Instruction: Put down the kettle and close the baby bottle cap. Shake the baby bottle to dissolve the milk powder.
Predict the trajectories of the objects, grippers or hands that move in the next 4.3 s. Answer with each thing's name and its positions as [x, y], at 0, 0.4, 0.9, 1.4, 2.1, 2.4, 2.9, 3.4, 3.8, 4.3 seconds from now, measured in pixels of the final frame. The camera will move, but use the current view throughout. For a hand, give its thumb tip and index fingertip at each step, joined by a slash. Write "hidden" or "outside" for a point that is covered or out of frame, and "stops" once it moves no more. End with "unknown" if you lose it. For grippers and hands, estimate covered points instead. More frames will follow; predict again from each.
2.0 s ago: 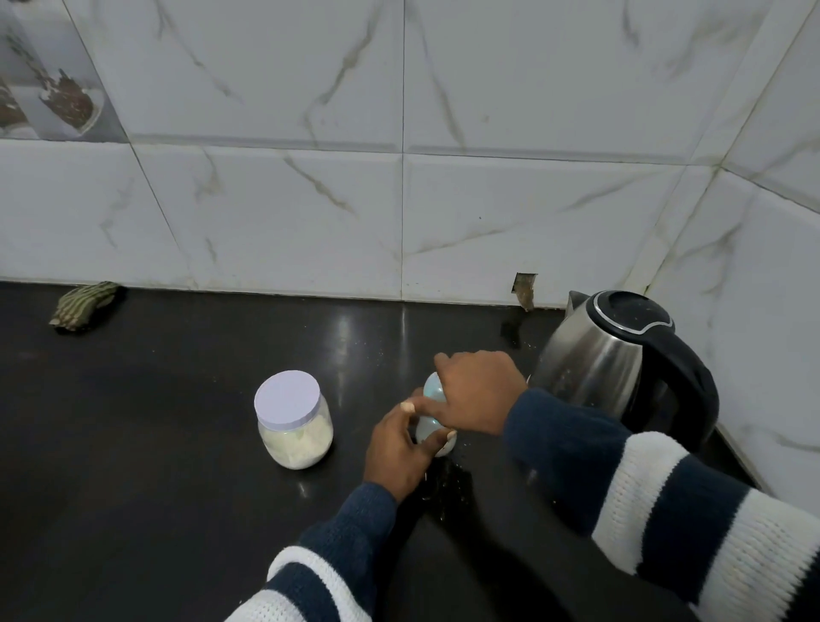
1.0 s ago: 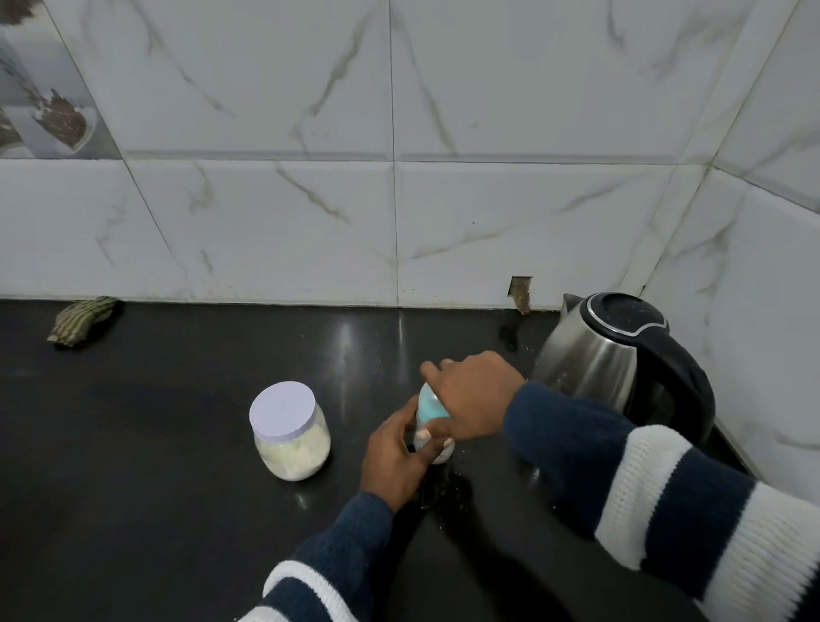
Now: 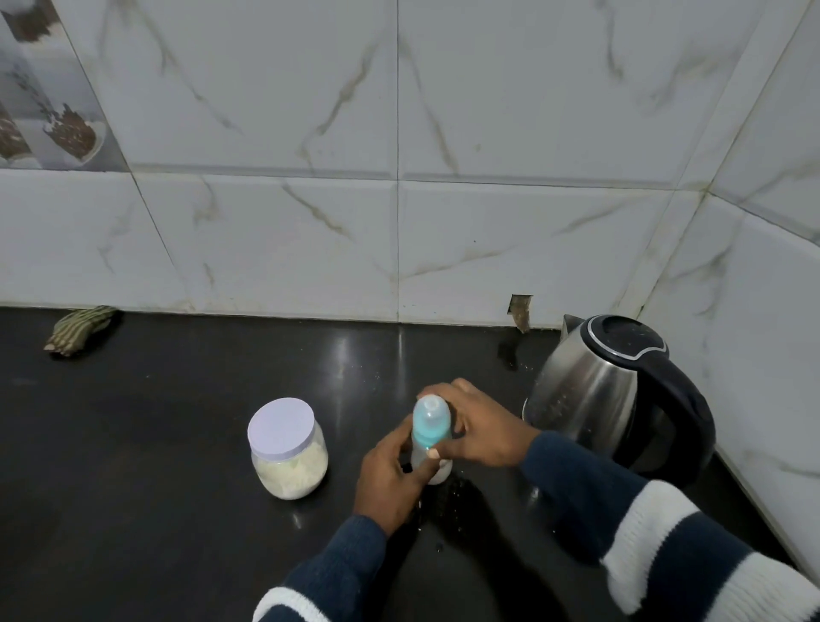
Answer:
baby bottle with turquoise collar and clear cap: [432, 440] [434, 441] [434, 446] [449, 415] [434, 440] [445, 409] [423, 447] [415, 442] [444, 407] [457, 395]
left hand: [443, 460]/[430, 419] [441, 463]/[429, 415] [428, 479]/[434, 422] [393, 489]/[400, 434] [413, 502]/[413, 458] [408, 503]/[410, 456] [408, 507]/[408, 452] [404, 505]/[404, 446] [407, 508]/[412, 453] [407, 511]/[413, 458]
right hand: [425, 459]/[418, 406] [413, 451]/[431, 412] [420, 468]/[432, 399] [433, 437]/[453, 364] [416, 453]/[431, 375] [441, 407]/[466, 363] [403, 441]/[414, 372] [389, 450]/[399, 385] [423, 410]/[453, 355] [430, 405]/[459, 358]

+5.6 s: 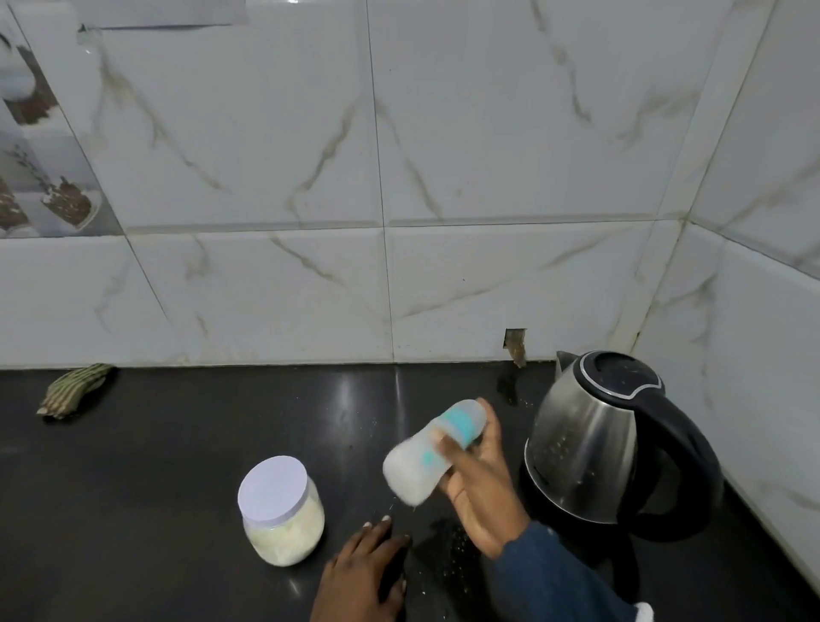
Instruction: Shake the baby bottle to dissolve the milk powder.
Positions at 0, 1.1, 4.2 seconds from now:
baby bottle with turquoise collar and clear cap: [433, 451] [400, 476] [421, 474]
left hand: [404, 586]/[415, 515] [404, 564]/[405, 515] unknown
right hand: [427, 443]/[464, 392] [389, 486]/[405, 410] [403, 474]/[423, 400]

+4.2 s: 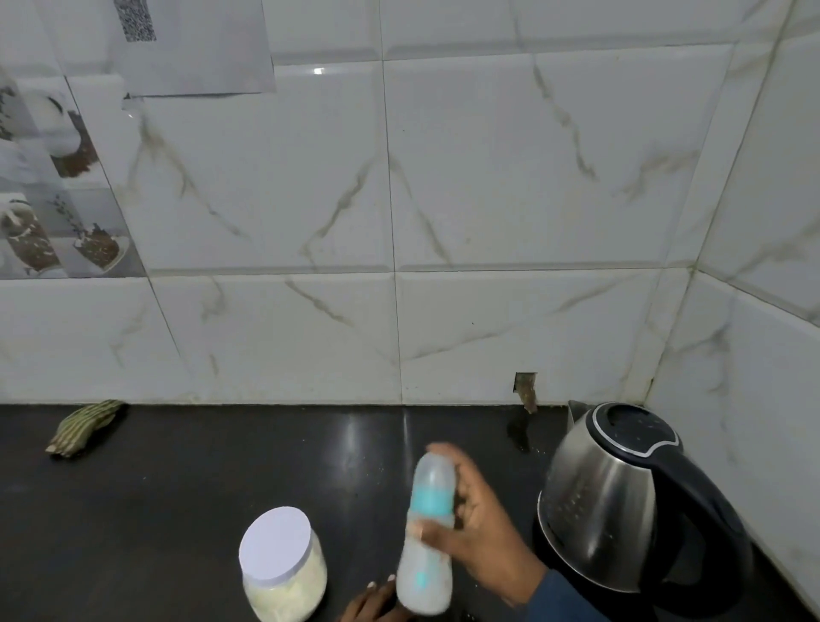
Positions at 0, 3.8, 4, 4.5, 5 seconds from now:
baby bottle with turquoise collar and clear cap: [429, 533] [451, 484] [441, 499] [445, 498] [427, 549]
right hand: [410, 533]/[431, 452] [439, 480]/[462, 434] [430, 491]/[449, 433] [439, 475]/[456, 436] [411, 528]/[423, 461]

